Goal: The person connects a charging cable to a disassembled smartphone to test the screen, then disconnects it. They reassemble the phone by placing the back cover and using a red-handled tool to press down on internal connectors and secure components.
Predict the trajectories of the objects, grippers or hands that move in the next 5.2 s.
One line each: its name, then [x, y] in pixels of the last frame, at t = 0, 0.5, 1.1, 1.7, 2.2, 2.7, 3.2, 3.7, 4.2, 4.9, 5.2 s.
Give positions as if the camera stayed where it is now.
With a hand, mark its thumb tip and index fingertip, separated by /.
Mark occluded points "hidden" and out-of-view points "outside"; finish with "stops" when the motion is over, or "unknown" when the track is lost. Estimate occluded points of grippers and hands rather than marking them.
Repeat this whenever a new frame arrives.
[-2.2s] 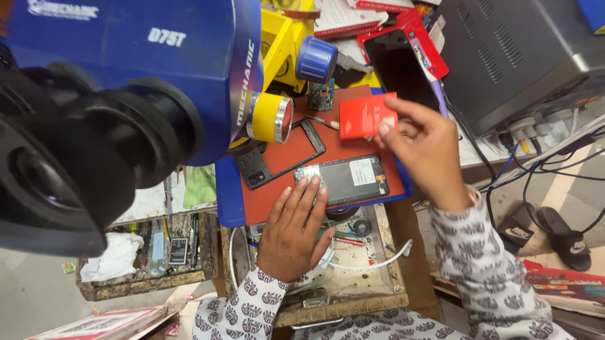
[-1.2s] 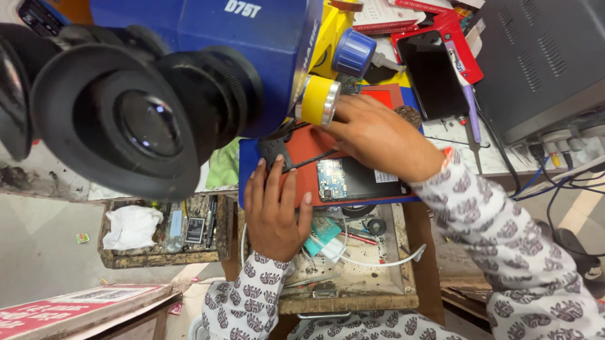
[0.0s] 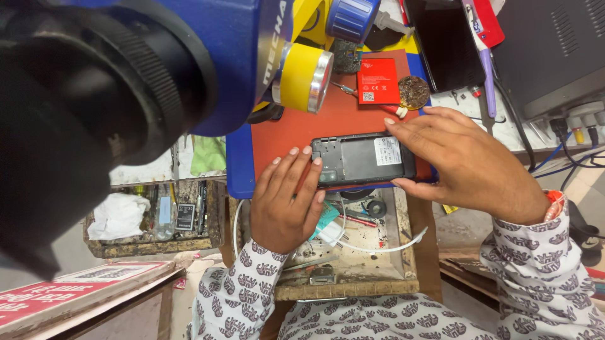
black plastic inner phone frame: [363, 159] [364, 158] [363, 157] [370, 159] [379, 159] [377, 154] [371, 157] [360, 161] [372, 160] [368, 158] [365, 160]
opened smartphone body: [363, 160] [363, 160] [362, 158] [369, 160] [375, 160] [372, 155] [368, 156] [359, 159] [369, 158] [367, 157] [364, 158]
left hand: [319, 190]/[317, 159] [320, 188]/[317, 159] [325, 188]/[318, 161] [344, 180]/[335, 146] [370, 176]/[370, 130] [377, 186]/[368, 129] [370, 191]/[357, 130] [356, 194]/[345, 134] [358, 196]/[348, 135] [351, 186]/[348, 137] [345, 180]/[340, 125]
right hand: [396, 183]/[388, 121] [396, 183]/[392, 123] [398, 181]/[390, 127] [398, 182]/[389, 134] [392, 175]/[388, 133] [390, 176]/[387, 131] [378, 190]/[385, 133] [351, 198]/[367, 138] [372, 192]/[396, 129] [355, 214]/[366, 165] [349, 215]/[354, 170]

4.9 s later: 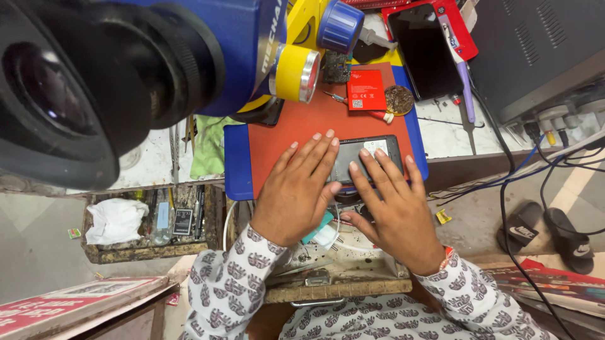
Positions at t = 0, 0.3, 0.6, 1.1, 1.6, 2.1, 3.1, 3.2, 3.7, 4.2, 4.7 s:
black plastic inner phone frame: [355, 161] [351, 161] [348, 161] [347, 161] [353, 163] [353, 161] [355, 159] [354, 160] [342, 157] [352, 165] [359, 162]
opened smartphone body: [355, 161] [351, 161] [348, 161] [347, 161] [353, 163] [353, 161] [355, 159] [354, 160] [342, 157] [352, 165] [359, 162]
left hand: [339, 187]/[335, 140] [333, 181]/[328, 129] [323, 187]/[302, 123] [324, 188]/[303, 137] [311, 192]/[305, 164] [312, 197]/[307, 168] [317, 196]/[302, 151] [320, 196]/[307, 144] [331, 192]/[318, 132] [350, 196]/[339, 141] [363, 202]/[354, 144]
right hand: [344, 215]/[354, 167] [338, 215]/[342, 171] [331, 215]/[332, 171] [323, 207]/[324, 169] [320, 205]/[320, 164] [329, 214]/[320, 182] [330, 200]/[329, 164] [330, 199]/[329, 163] [329, 178]/[327, 139] [350, 179]/[354, 144] [366, 180]/[372, 145]

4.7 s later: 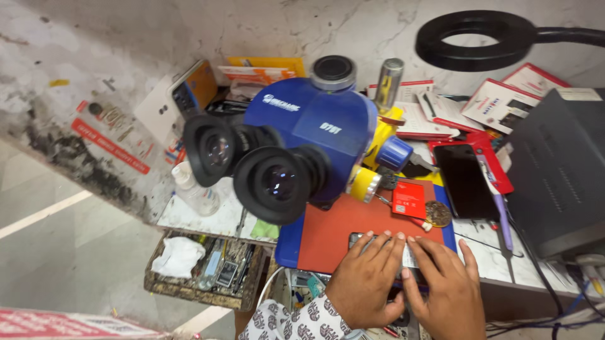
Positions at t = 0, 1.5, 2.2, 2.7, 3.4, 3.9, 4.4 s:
red phone battery: [408, 199] [408, 199] [408, 199] [408, 199] [408, 199] [421, 187] [411, 252]
black plastic inner phone frame: [402, 254] [402, 248] [401, 248] [399, 248] [387, 246] [392, 249] [395, 252]
opened smartphone body: [402, 254] [402, 248] [401, 248] [399, 248] [387, 246] [392, 249] [395, 252]
left hand: [401, 293]/[399, 237] [411, 282]/[419, 233] [410, 284]/[418, 233] [406, 284]/[414, 230] [370, 257]/[362, 219] [356, 251]/[356, 225] [359, 256]/[364, 231]
right hand: [406, 273]/[415, 241] [415, 282]/[439, 244] [420, 284]/[438, 248] [405, 296]/[423, 261] [414, 238]/[420, 211] [453, 210]/[445, 197] [448, 267]/[429, 250]

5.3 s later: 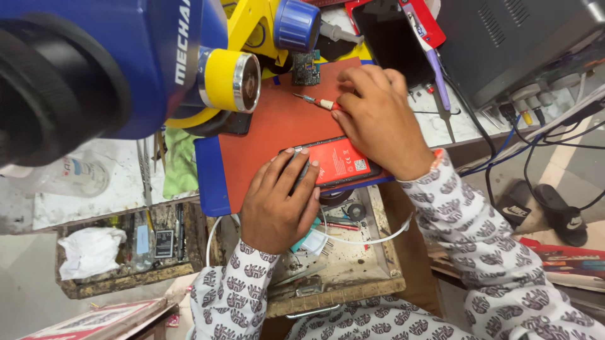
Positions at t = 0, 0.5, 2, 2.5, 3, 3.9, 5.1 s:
red and white screwdriver: [329, 105] [398, 150] [425, 176] [441, 186] [437, 189] [460, 191] [368, 181]
black phone back cover: [238, 123] [245, 119] [302, 114] [294, 119] stops
left hand: [315, 189]/[313, 163] [258, 144]/[243, 128] [292, 138]/[288, 117] [327, 112]/[327, 112] [331, 99]/[321, 101] [365, 213]/[351, 211] [336, 216]/[321, 202]
right hand: [332, 113]/[337, 101] [397, 154]/[403, 142] [426, 181]/[435, 167] [442, 192]/[451, 178] [436, 196]/[445, 181] [459, 194]/[473, 171] [350, 192]/[389, 169]

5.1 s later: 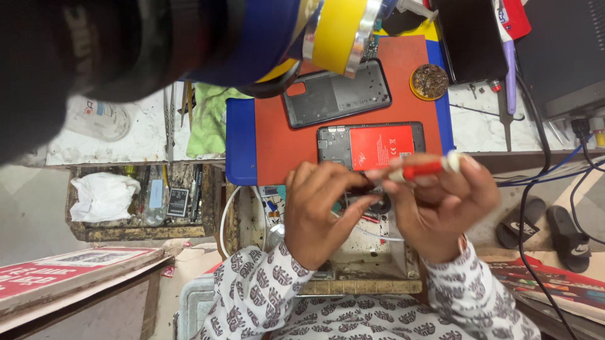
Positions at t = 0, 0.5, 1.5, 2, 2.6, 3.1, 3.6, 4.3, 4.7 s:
red and white screwdriver: [418, 170] [379, 152] [383, 148] [373, 154] [358, 146] [415, 58] [384, 51] [395, 38] [401, 34]
black phone back cover: [337, 94] [337, 94] [337, 94] [337, 94] [337, 94] [337, 94] [337, 94] [354, 92] [356, 93]
left hand: [372, 201]/[359, 183] [358, 184]/[347, 166] [367, 176]/[338, 151] [367, 177]/[336, 148] [365, 178]/[336, 147] [365, 174]/[338, 145] [367, 174]/[344, 149] [355, 95]/[353, 85] [355, 97]/[356, 82]
right hand: [392, 179]/[455, 161] [371, 163]/[399, 135] [366, 162]/[403, 131] [372, 152]/[386, 142] [360, 159]/[367, 138] [396, 88]/[400, 82] [375, 83]/[386, 71] [382, 71]/[393, 60] [386, 68]/[393, 64]

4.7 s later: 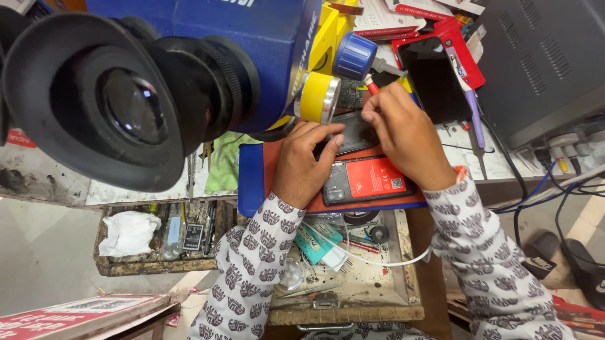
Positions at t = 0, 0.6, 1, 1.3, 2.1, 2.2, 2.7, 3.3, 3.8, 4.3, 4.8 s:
red and white screwdriver: [373, 91] [392, 119] [416, 121] [407, 122] [391, 133] [392, 132] [410, 133] [379, 142] [365, 147] [362, 156] [356, 154]
left hand: [342, 139]/[342, 127] [346, 156]/[349, 146] [348, 157]/[347, 149] [351, 158]/[350, 149] [350, 158]/[349, 150] [352, 162]/[349, 153] [354, 166]/[351, 155] [359, 179]/[350, 168] [333, 149]/[350, 170] [337, 151]/[347, 166] [314, 132]/[333, 151]
right hand: [364, 116]/[370, 112] [354, 145]/[376, 135] [384, 132]/[424, 102] [386, 137]/[457, 106] [368, 144]/[419, 112] [370, 145]/[421, 113] [387, 141]/[452, 116] [363, 156]/[405, 120] [356, 160]/[380, 122] [344, 170]/[374, 133] [362, 154]/[367, 135]

